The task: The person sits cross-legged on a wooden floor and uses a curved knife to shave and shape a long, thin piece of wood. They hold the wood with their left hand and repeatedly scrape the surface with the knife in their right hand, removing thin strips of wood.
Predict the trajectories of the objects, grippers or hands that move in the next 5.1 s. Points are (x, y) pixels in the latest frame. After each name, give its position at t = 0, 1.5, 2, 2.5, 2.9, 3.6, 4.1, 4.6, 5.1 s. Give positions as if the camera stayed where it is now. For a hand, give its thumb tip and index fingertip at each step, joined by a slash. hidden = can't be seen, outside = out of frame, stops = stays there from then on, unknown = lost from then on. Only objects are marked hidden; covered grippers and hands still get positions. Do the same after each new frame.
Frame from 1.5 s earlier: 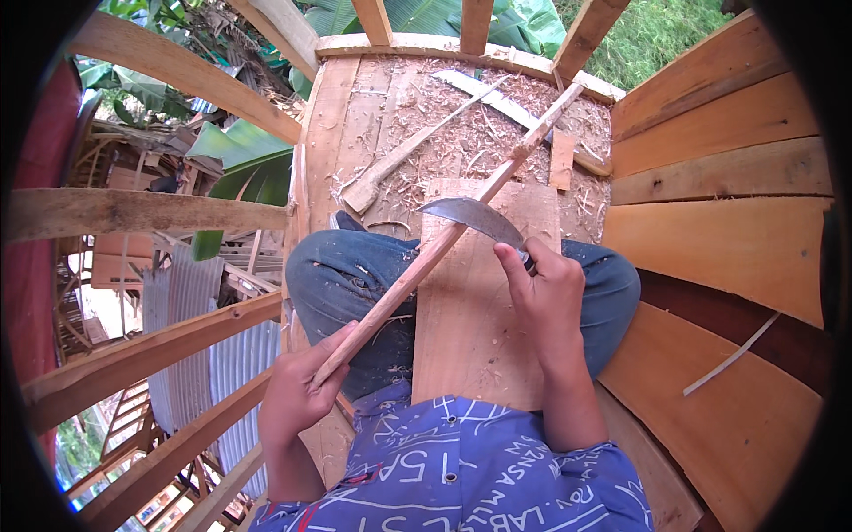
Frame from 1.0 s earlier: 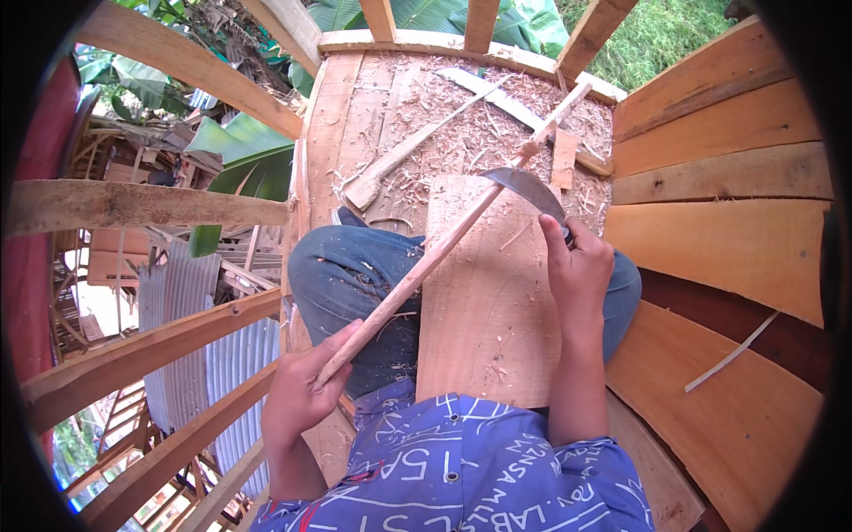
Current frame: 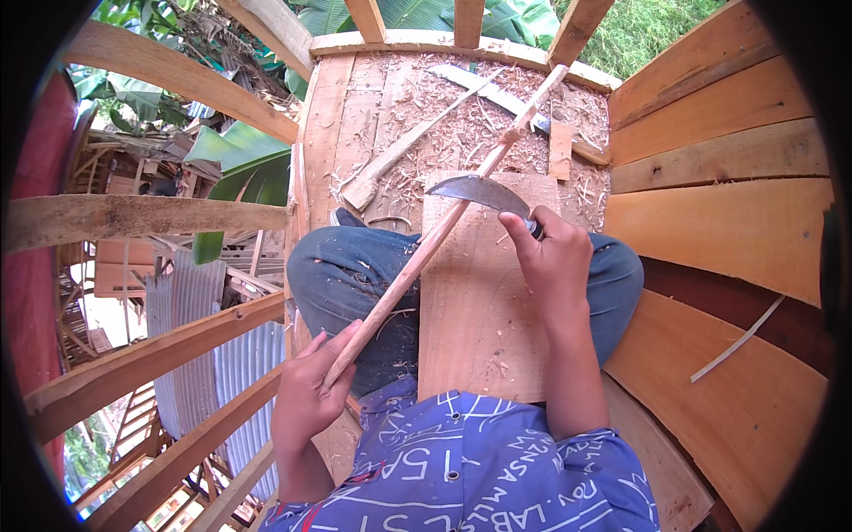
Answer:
curved knife: (498, 198) (510, 178) (491, 207) (525, 181) (522, 184) (535, 180) (519, 202) (559, 198) (514, 274)
long notched wooden plank: (446, 226) (444, 219) (439, 221) (436, 217) (434, 218) (439, 219) (442, 224) (457, 237) (469, 250)
left hand: (351, 368)/(358, 325) (339, 369)/(342, 329) (334, 369)/(337, 329) (333, 369)/(336, 328) (335, 368)/(337, 329) (336, 366)/(343, 326) (344, 367)/(350, 328) (356, 374)/(361, 337) (371, 389)/(380, 347)
right hand: (499, 215)/(534, 238) (526, 254)/(508, 234) (517, 264)/(500, 245) (523, 245)/(532, 213) (526, 261)/(519, 234) (540, 248)/(538, 221) (529, 253)/(534, 230) (544, 255)/(560, 234) (523, 306)/(527, 285)

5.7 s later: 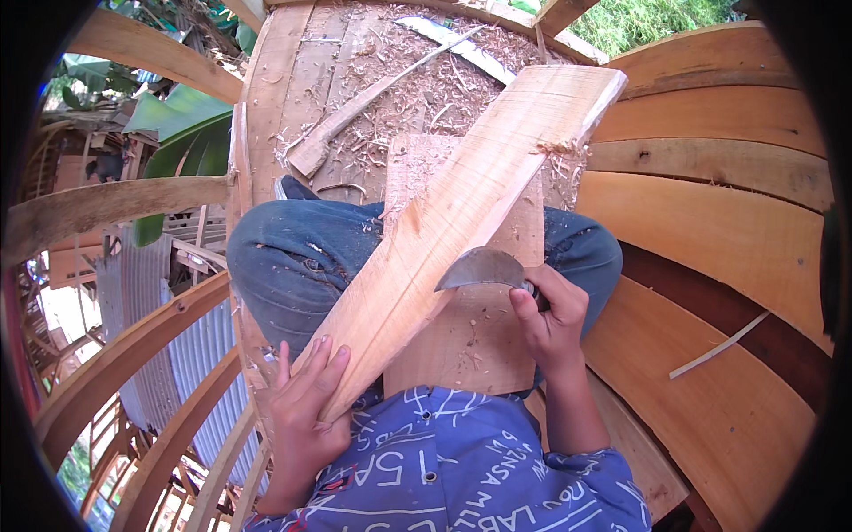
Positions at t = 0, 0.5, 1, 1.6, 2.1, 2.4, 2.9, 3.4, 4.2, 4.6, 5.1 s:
curved knife: (498, 269) (498, 251) (500, 240) (525, 203) (568, 177) (529, 220) (553, 167) (522, 225) (518, 265) (528, 242) (555, 205)
left hand: (339, 403)/(347, 351) (338, 400)/(347, 348) (340, 399)/(347, 346) (342, 399)/(349, 346) (344, 402)/(352, 349) (340, 402)/(346, 349) (343, 398)/(347, 344) (341, 399)/(346, 348) (363, 402)/(370, 336) (366, 405)/(379, 336) (367, 399)/(377, 337)
right hand: (503, 289)/(520, 284) (507, 266)/(526, 259) (512, 255)/(532, 247) (535, 235)/(551, 228) (564, 218)/(577, 217) (537, 241)/(547, 237) (553, 204)/(567, 201) (524, 252)/(529, 256) (519, 280)/(560, 301) (526, 257)/(576, 280) (553, 222)/(597, 253)

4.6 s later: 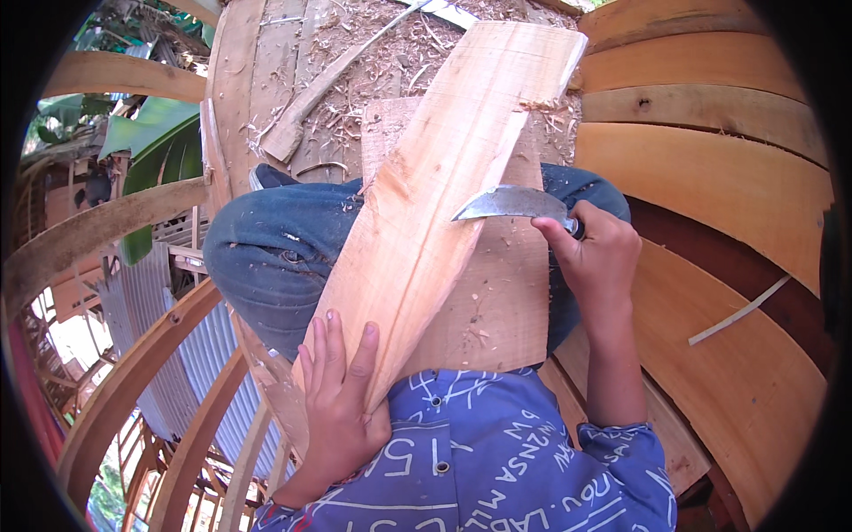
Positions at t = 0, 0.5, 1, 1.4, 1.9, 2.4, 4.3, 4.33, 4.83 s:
curved knife: (526, 203) (552, 161) (554, 139) (561, 119) (533, 205) (544, 167) (589, 79) (589, 68) (589, 64)
long notched wooden plank: (437, 194) (438, 198) (436, 195) (436, 193) (438, 196) (441, 198) (401, 172) (401, 172) (402, 180)
right hand: (525, 221)/(583, 242) (552, 179)/(603, 210) (554, 155)/(601, 188) (560, 138)/(607, 180) (582, 249)/(568, 229) (573, 227)/(568, 205) (504, 110)/(515, 87) (502, 99)/(514, 76) (508, 88)/(507, 86)

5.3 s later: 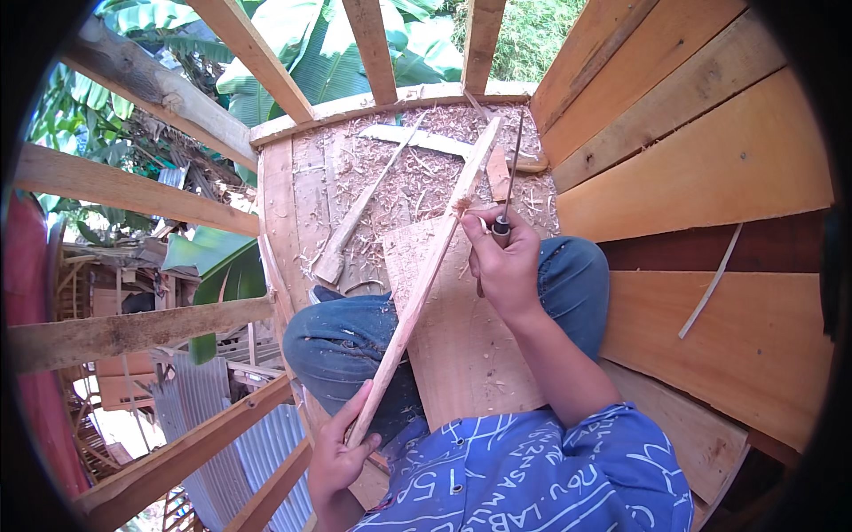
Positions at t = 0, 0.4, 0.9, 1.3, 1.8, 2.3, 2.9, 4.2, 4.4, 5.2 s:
curved knife: (511, 186) (491, 223) (534, 219) (454, 268) (460, 288) (450, 303) (481, 275) (497, 236) (499, 208) (486, 281)
long notched wooden plank: (422, 285) (375, 272) (368, 289) (383, 287) (423, 302) (425, 291) (429, 300) (425, 316) (424, 313) (437, 278)
left hand: (380, 442)/(369, 385) (358, 430)/(344, 383) (357, 422)/(341, 380) (368, 429)/(353, 388) (373, 439)/(369, 391) (377, 440)/(375, 392) (405, 437)/(404, 384) (449, 416)/(425, 359) (450, 415)/(423, 360) (422, 437)/(410, 386)
right hand: (464, 220)/(464, 223) (465, 264)/(465, 268) (520, 235)/(512, 253) (462, 292)/(472, 302) (471, 307)/(483, 315) (462, 318)/(480, 324) (486, 290)/(510, 299) (493, 251)/(508, 240) (489, 226)/(503, 221) (484, 296)/(511, 303)

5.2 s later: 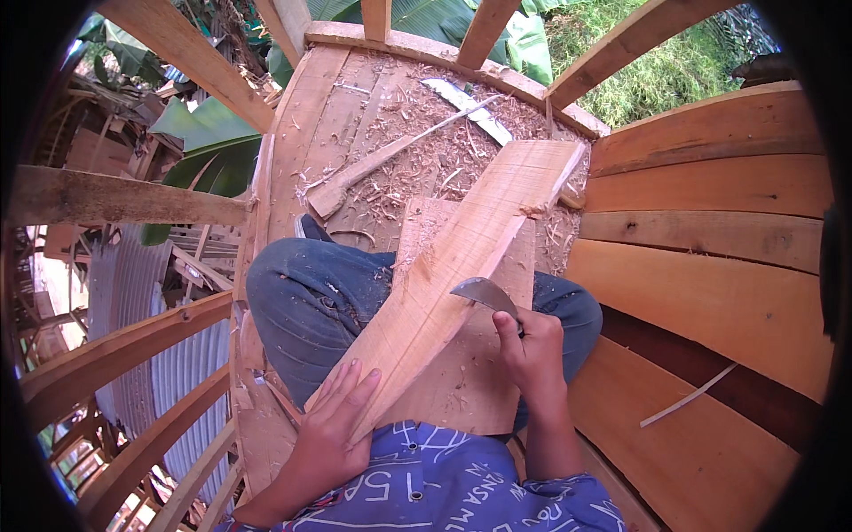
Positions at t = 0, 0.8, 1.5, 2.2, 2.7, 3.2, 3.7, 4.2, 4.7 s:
curved knife: (494, 298) (489, 296) (473, 306) (555, 260) (581, 234) (465, 278) (454, 292) (499, 290) (510, 267)
long notched wooden plank: (450, 273) (445, 275) (444, 270) (421, 306) (438, 285) (429, 263) (428, 266) (432, 281) (427, 296)
left hand: (366, 429)/(376, 375) (361, 425)/(370, 373) (359, 424)/(368, 369) (379, 423)/(389, 362) (365, 423)/(377, 366) (361, 421)/(369, 367) (354, 421)/(360, 365) (372, 419)/(386, 364) (390, 413)/(403, 356)
right hand: (489, 313)/(506, 329) (480, 308)/(514, 321) (467, 321)/(489, 340) (556, 275)/(564, 308) (578, 254)/(580, 291) (472, 285)/(498, 303) (454, 306)/(479, 320) (503, 302)/(518, 321) (508, 286)/(531, 308)

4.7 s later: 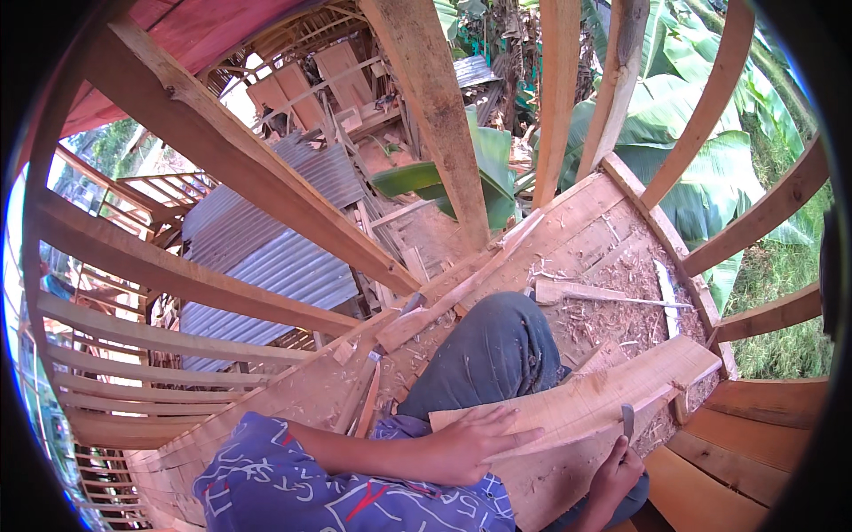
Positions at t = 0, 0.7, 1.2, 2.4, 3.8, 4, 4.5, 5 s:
curved knife: (628, 424) (605, 427) (636, 419) (627, 414) (618, 391) (617, 389) (616, 382) (636, 383)
long notched wooden plank: (586, 403) (593, 397) (584, 400) (601, 389) (578, 366) stops
left hand: (483, 458)/(540, 428) (473, 458)/(527, 432) (476, 457)/(534, 428) (476, 452)/(523, 426) (453, 439)/(497, 401) (457, 439)/(500, 400) (462, 440)/(506, 402) (464, 446)/(504, 407)
right hand: (621, 435)/(615, 462) (600, 435)/(599, 455) (633, 430)/(619, 454) (617, 423)/(610, 448) (616, 405)/(610, 424) (611, 404)/(604, 423) (615, 398)/(615, 411) (639, 393)/(628, 410)

